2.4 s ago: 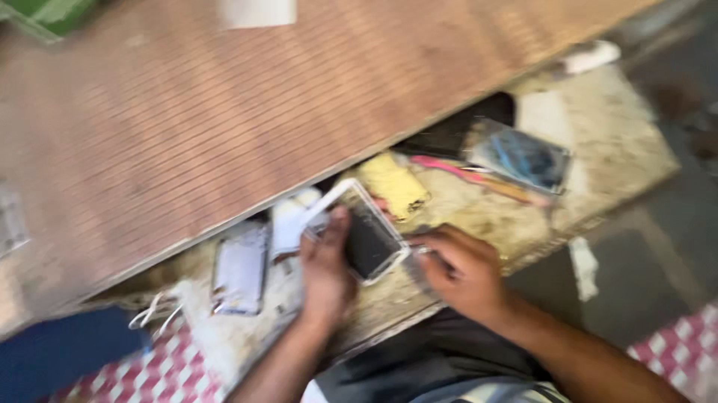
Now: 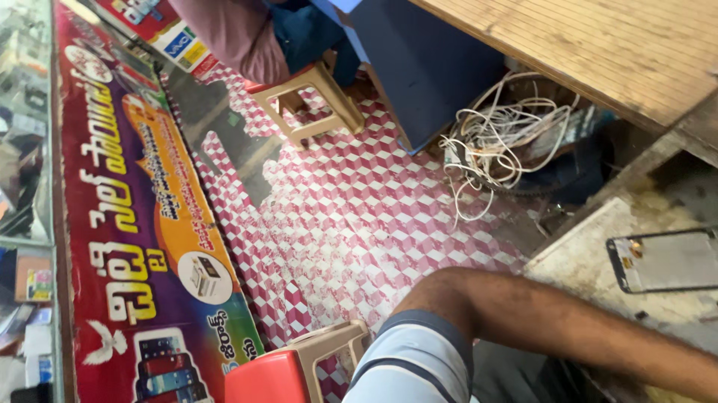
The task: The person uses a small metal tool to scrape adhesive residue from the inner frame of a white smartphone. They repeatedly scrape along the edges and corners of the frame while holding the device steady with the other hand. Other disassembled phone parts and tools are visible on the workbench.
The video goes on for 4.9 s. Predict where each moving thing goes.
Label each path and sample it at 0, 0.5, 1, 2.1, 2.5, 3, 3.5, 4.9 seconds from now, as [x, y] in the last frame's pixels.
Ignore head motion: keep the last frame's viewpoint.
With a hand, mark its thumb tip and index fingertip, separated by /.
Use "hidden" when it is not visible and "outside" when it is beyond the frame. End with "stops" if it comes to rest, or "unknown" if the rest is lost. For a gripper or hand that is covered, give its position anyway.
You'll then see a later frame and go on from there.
right hand: [624, 320]/[644, 297] [648, 329]/[666, 311] [709, 355]/outside outside outside outside outside outside

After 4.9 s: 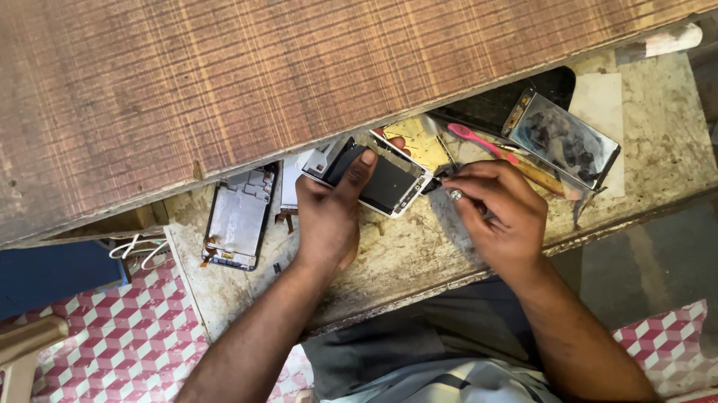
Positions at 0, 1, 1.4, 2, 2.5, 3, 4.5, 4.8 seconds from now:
small thin metal tool: [454, 194] [449, 193] [451, 190] [447, 192] [442, 202] [442, 203] [449, 196] [442, 201]
left hand: [369, 156]/[373, 149] [370, 161]/[374, 153] [369, 159]/[374, 150] [369, 159]/[374, 150] [372, 160]/[378, 143] [374, 163]/[379, 157] [377, 166]/[386, 155] [379, 165]/[390, 153]

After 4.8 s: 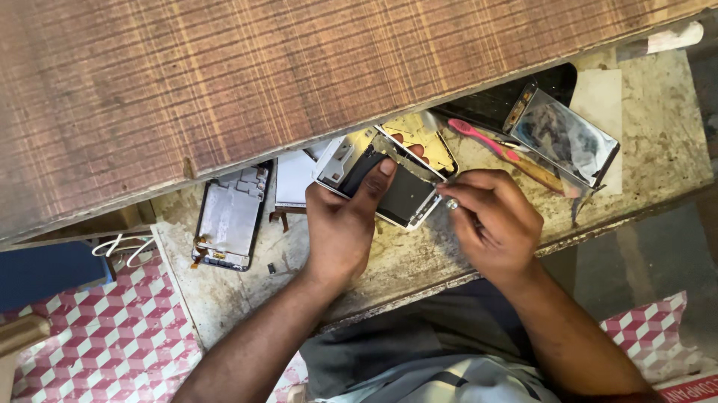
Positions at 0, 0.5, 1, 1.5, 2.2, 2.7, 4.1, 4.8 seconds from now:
left hand: [387, 165]/[398, 153] [392, 167]/[403, 164] [387, 164]/[398, 157] [391, 171]/[402, 163] [386, 164]/[397, 159] [388, 168]/[397, 150] [391, 167]/[401, 171] [397, 180]/[404, 183]

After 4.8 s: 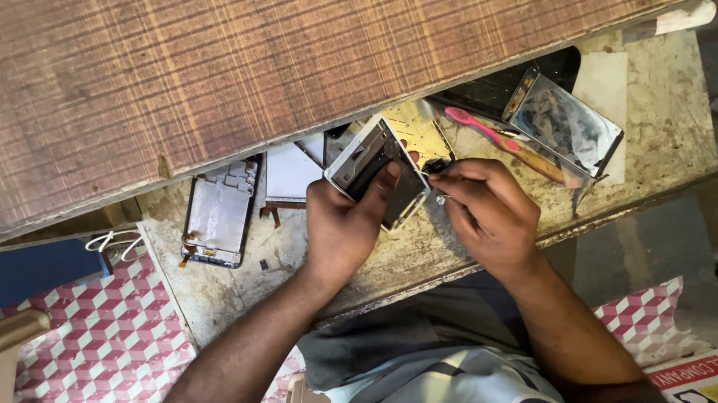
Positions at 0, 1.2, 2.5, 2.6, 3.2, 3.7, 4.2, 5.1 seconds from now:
white smartphone frame: [377, 172] [374, 179] [345, 184] [345, 182] [355, 187] [353, 187] [354, 187] [336, 185]
small thin metal tool: [441, 198] [435, 208] [417, 215] [418, 191] [428, 199] [435, 232] [406, 229] [408, 211]
left hand: [391, 171]/[398, 174] [391, 170]/[390, 198] [358, 177]/[357, 162] [352, 178]/[351, 164] [355, 166]/[382, 165] [351, 164]/[376, 158] [337, 159]/[384, 145] [308, 167]/[355, 147]
right hand: [446, 188]/[437, 176] [441, 194]/[434, 185] [421, 212]/[414, 205] [422, 211]/[416, 201] [431, 221]/[423, 206] [423, 229]/[423, 222] [426, 231]/[413, 227] [425, 223]/[419, 216]

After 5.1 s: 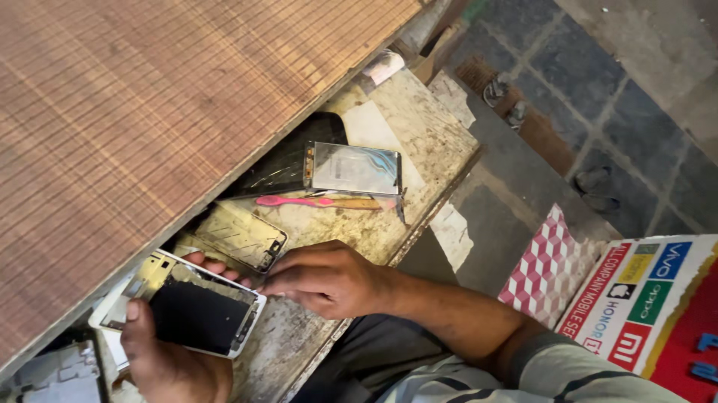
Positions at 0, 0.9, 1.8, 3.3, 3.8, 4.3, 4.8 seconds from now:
white smartphone frame: [179, 305] [187, 305] [194, 296] [204, 270] [204, 272] [205, 286] [200, 293]
small thin metal tool: [258, 290] [271, 277] [270, 282] [271, 255] [271, 258] [268, 270] [264, 271]
left hand: [129, 309]/[192, 259] [126, 297]/[197, 251] [131, 297]/[209, 246] [175, 265]/[232, 242] [174, 265]/[237, 244] [165, 271]/[223, 250] [164, 279]/[215, 253]
right hand: [284, 290]/[266, 290] [298, 274]/[280, 274] [296, 276]/[277, 275] [295, 247]/[275, 248] [297, 250]/[277, 250] [295, 262]/[277, 265] [293, 267]/[270, 265]

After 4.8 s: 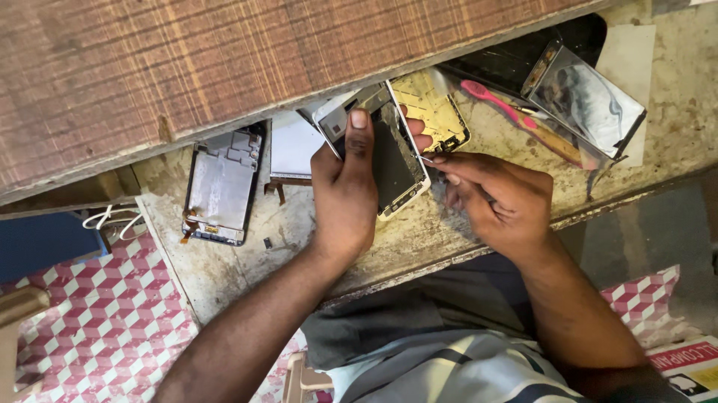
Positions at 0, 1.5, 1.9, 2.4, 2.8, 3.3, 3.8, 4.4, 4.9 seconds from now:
white smartphone frame: [372, 149] [380, 144] [385, 149] [390, 152] [391, 151] [391, 153] [384, 152] [394, 155] [398, 157]
small thin metal tool: [431, 161] [438, 171] [455, 174] [459, 179] [461, 182] [460, 184] [458, 181] [448, 188] [450, 190]
left hand: [355, 116]/[400, 116] [361, 112]/[415, 119] [364, 112]/[418, 121] [371, 117]/[425, 130] [371, 115]/[425, 127] [370, 115]/[422, 129] [359, 110]/[418, 125] [379, 118]/[425, 132] [384, 118]/[430, 130]
right hand: [460, 173]/[444, 159] [457, 174]/[447, 166] [452, 179]/[453, 170] [450, 187]/[449, 176] [449, 190]/[452, 179] [447, 193]/[451, 183] [447, 194]/[458, 156] [476, 175]/[463, 135] [476, 170]/[458, 136]

